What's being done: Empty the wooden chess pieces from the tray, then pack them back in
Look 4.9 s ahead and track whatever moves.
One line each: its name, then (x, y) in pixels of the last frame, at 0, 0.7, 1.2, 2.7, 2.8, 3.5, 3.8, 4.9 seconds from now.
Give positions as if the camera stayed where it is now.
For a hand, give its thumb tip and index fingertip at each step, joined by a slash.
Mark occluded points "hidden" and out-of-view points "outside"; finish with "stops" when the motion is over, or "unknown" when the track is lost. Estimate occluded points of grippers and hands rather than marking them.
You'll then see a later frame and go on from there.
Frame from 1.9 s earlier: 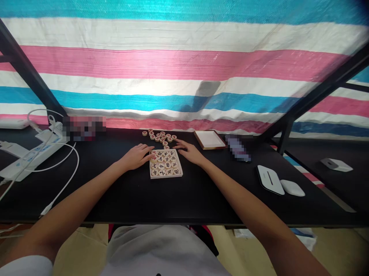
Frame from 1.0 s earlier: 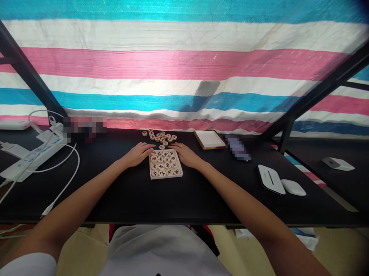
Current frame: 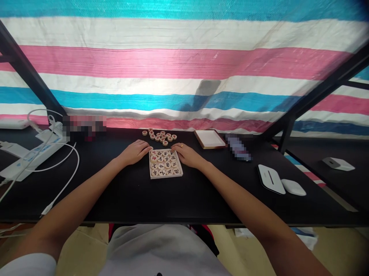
round wooden chess piece: (150, 149) (148, 148) (147, 149) (155, 159) stops
round wooden chess piece: (145, 133) (145, 133) (145, 133) (145, 133) (145, 133) (145, 133) (144, 134) (154, 155)
left hand: (151, 149)/(151, 150) (146, 150)/(146, 151) (148, 152)/(150, 150) (156, 162)/(155, 162) (156, 162)/(155, 162) (142, 137)/(143, 130) (144, 136)/(144, 132) (155, 159)/(157, 154)

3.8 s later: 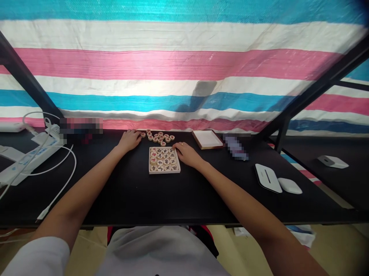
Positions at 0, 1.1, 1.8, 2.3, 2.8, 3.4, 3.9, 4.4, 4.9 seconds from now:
round wooden chess piece: (142, 135) (151, 156) (153, 157) hidden hidden (154, 161) stops
left hand: (142, 137)/(142, 133) (153, 161)/(155, 155) (152, 163)/(157, 160) (154, 167)/(160, 166) (156, 171)/(158, 165) (153, 163)/(156, 161) (145, 151)/(148, 149) (146, 148)/(149, 145) (149, 143)/(151, 139)

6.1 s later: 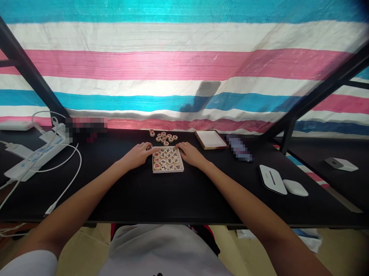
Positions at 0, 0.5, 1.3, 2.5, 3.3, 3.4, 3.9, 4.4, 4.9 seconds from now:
round wooden chess piece: (149, 148) (154, 150) (158, 153) stops
round wooden chess piece: (158, 140) (158, 140) (158, 140) (157, 139) (164, 160) (162, 160) (163, 157) stops
left hand: (145, 152)/(159, 149) (155, 152)/(154, 150) (161, 157)/(162, 155) (159, 141)/(160, 139) (167, 165)/(163, 165) (166, 165)/(162, 165) (165, 162)/(166, 160) (164, 158)/(165, 158) (155, 150)/(156, 149)

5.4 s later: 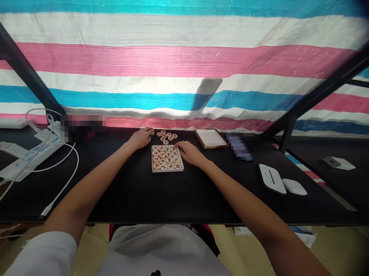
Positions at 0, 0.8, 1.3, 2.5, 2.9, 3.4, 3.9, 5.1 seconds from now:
round wooden chess piece: (151, 131) (153, 148) (161, 160) stops
round wooden chess piece: hidden hidden hidden (162, 139) (162, 139) (162, 139) (161, 137) (154, 145)
left hand: (150, 137)/(154, 132) (156, 154)/(157, 148) (162, 167)/(168, 162) (149, 150)/(151, 149) (149, 152)/(151, 149) (149, 153)/(151, 150) (157, 141)/(161, 141) (156, 148)/(155, 147)

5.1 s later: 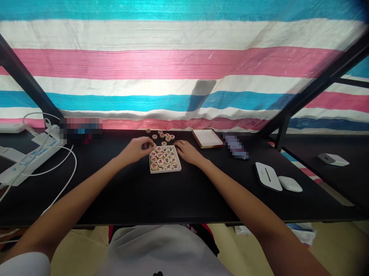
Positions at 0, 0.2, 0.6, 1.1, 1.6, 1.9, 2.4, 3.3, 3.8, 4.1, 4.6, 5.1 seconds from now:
round wooden chess piece: (152, 146) (161, 163) (163, 168) (161, 169) (163, 168) stops
left hand: (154, 149)/(153, 149) (163, 164)/(164, 164) (164, 170)/(165, 170) (162, 170)/(163, 170) (162, 169)/(164, 169) (163, 166)/(164, 166) (161, 166)/(163, 165) (161, 167)/(163, 168) (158, 158)/(160, 153) (146, 146)/(148, 143) (156, 138)/(158, 137) (157, 141)/(156, 137)
right hand: (177, 148)/(172, 146) (177, 148)/(172, 146) (177, 148)/(172, 145) (177, 148)/(172, 145) (177, 144)/(171, 145) (172, 142)/(169, 143) (170, 143)/(167, 145) (172, 146)/(168, 147) stops

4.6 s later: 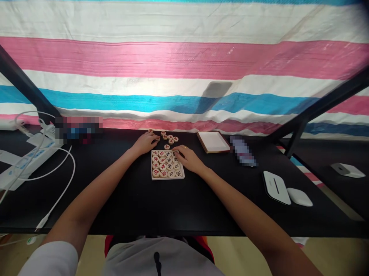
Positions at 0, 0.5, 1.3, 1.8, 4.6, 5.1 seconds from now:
round wooden chess piece: (157, 138) (157, 146) (165, 168) hidden (163, 167) (163, 167)
left hand: (158, 142)/(160, 139) (159, 150)/(158, 143) (163, 176)/(170, 172) (171, 159)/(171, 158) (207, 171)/(206, 166) (206, 173)/(211, 168)

